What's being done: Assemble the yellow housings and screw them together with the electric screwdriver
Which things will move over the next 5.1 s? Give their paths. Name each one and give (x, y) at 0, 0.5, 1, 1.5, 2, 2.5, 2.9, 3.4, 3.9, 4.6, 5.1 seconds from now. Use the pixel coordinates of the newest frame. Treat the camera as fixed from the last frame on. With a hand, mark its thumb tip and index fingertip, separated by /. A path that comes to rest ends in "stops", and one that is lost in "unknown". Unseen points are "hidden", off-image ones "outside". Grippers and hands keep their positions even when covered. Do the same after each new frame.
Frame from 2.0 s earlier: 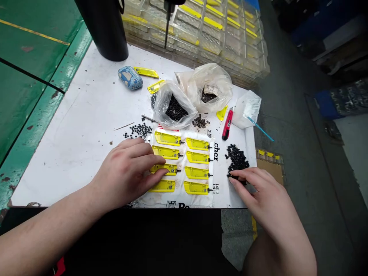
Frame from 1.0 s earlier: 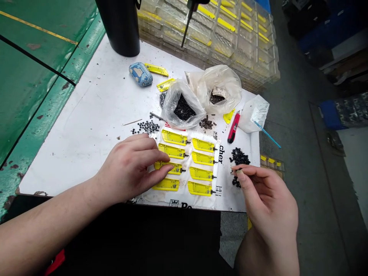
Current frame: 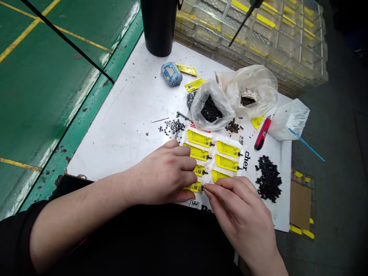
left hand: (195, 195)/(187, 183) (198, 194)/(187, 183) (197, 194)/(186, 183) (199, 195)/(186, 184) (196, 193)/(185, 183) (198, 187)/(199, 180) (236, 136)/(223, 131) (234, 134)/(227, 132) (235, 132)/(228, 132) stops
right hand: (212, 193)/(207, 187) (206, 193)/(203, 190) (207, 193)/(203, 191) (207, 192)/(202, 191) (208, 192)/(205, 190) (264, 169)/(261, 169) (247, 134)/(241, 130) (238, 131)/(232, 124) (232, 128)/(230, 124) (230, 127)/(230, 126) (236, 126)/(232, 127)

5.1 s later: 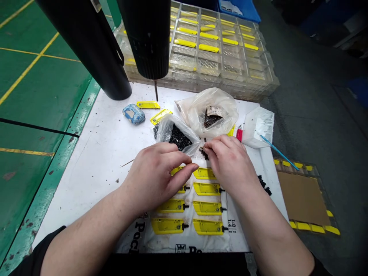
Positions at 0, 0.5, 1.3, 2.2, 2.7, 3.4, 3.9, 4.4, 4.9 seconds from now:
tiny metal clip: (204, 147) (202, 169) (198, 170) (183, 173) stops
left hand: (196, 167)/(191, 165) (199, 176)/(203, 165) (198, 166)/(193, 173) (169, 172)/(169, 173) (170, 173)/(167, 176) stops
right hand: (206, 150)/(205, 150) (203, 169)/(199, 172) (205, 181)/(203, 173) (189, 174)/(186, 171) stops

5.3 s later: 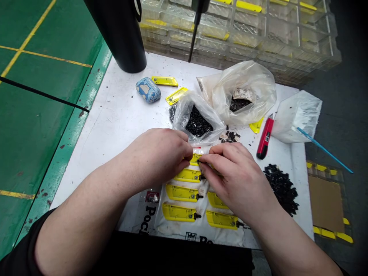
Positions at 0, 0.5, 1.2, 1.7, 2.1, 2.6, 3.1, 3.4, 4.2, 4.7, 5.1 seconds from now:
tiny metal clip: hidden hidden hidden hidden hidden hidden hidden (220, 137) (229, 165) (222, 160) (216, 168)
left hand: (185, 161)/(181, 164) (186, 160)/(181, 162) (194, 164)/(192, 166) (193, 164)/(195, 167) (191, 164)/(191, 167) (191, 165)/(192, 168) (193, 164)/(192, 168) (193, 162)/(187, 167) (247, 166)/(226, 170) (243, 158)/(216, 168) (205, 165)/(203, 163)

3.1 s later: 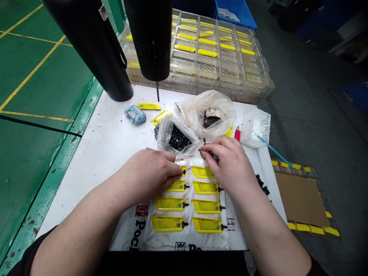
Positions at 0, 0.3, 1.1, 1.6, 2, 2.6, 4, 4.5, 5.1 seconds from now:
tiny metal clip: hidden (199, 149) (190, 175) (188, 172) (190, 178) (178, 188) (184, 186) stops
left hand: (177, 175)/(177, 179) (177, 173)/(173, 179) (202, 171)/(196, 177) (201, 166)/(191, 176) (184, 175)/(183, 173) (168, 190)/(166, 194) (175, 191)/(175, 197) (176, 189)/(179, 194) (175, 191)/(179, 196)
right hand: (204, 152)/(202, 150) (201, 149)/(199, 149) (201, 175)/(199, 170) (198, 174)/(196, 167) (199, 181)/(195, 176) (187, 189)/(184, 189) (192, 187)/(189, 186) (191, 188)/(189, 189) (188, 188)/(189, 190)

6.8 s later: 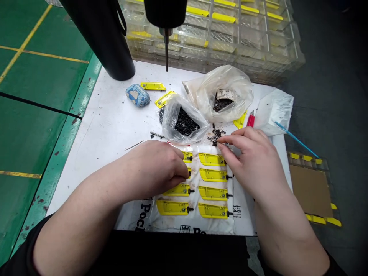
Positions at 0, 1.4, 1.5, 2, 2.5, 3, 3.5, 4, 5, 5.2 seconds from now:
tiny metal clip: hidden (216, 144) (216, 144) (204, 166) (186, 194) stops
left hand: (181, 176)/(179, 185) (180, 169)/(185, 174) (181, 169)/(185, 174) (173, 168)/(178, 164) (179, 201)/(175, 197) (182, 209)/(176, 201) stops
right hand: (221, 145)/(220, 142) (219, 145)/(217, 144) (219, 145)/(218, 145) (211, 167)/(207, 165) (192, 192)/(191, 195) stops

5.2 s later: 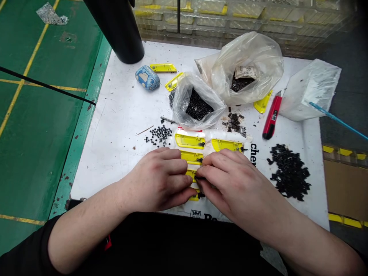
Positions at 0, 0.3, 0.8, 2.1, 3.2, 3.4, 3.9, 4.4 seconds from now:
tiny metal clip: hidden hidden hidden hidden hidden (222, 124) (223, 125) (203, 199)
left hand: (194, 192)/(184, 186) (194, 192)/(185, 186) (194, 195)/(192, 185) (192, 189)/(195, 184) (194, 190)/(192, 186) (192, 189)/(193, 185) (191, 189)/(192, 184) (191, 213)/(183, 203)
right hand: (201, 177)/(200, 180) (201, 178)/(200, 180) (208, 178)/(208, 179) (205, 173)/(218, 164) (227, 124)/(224, 124) (227, 125)/(224, 125) (229, 128)/(227, 127) (214, 202)/(206, 201)

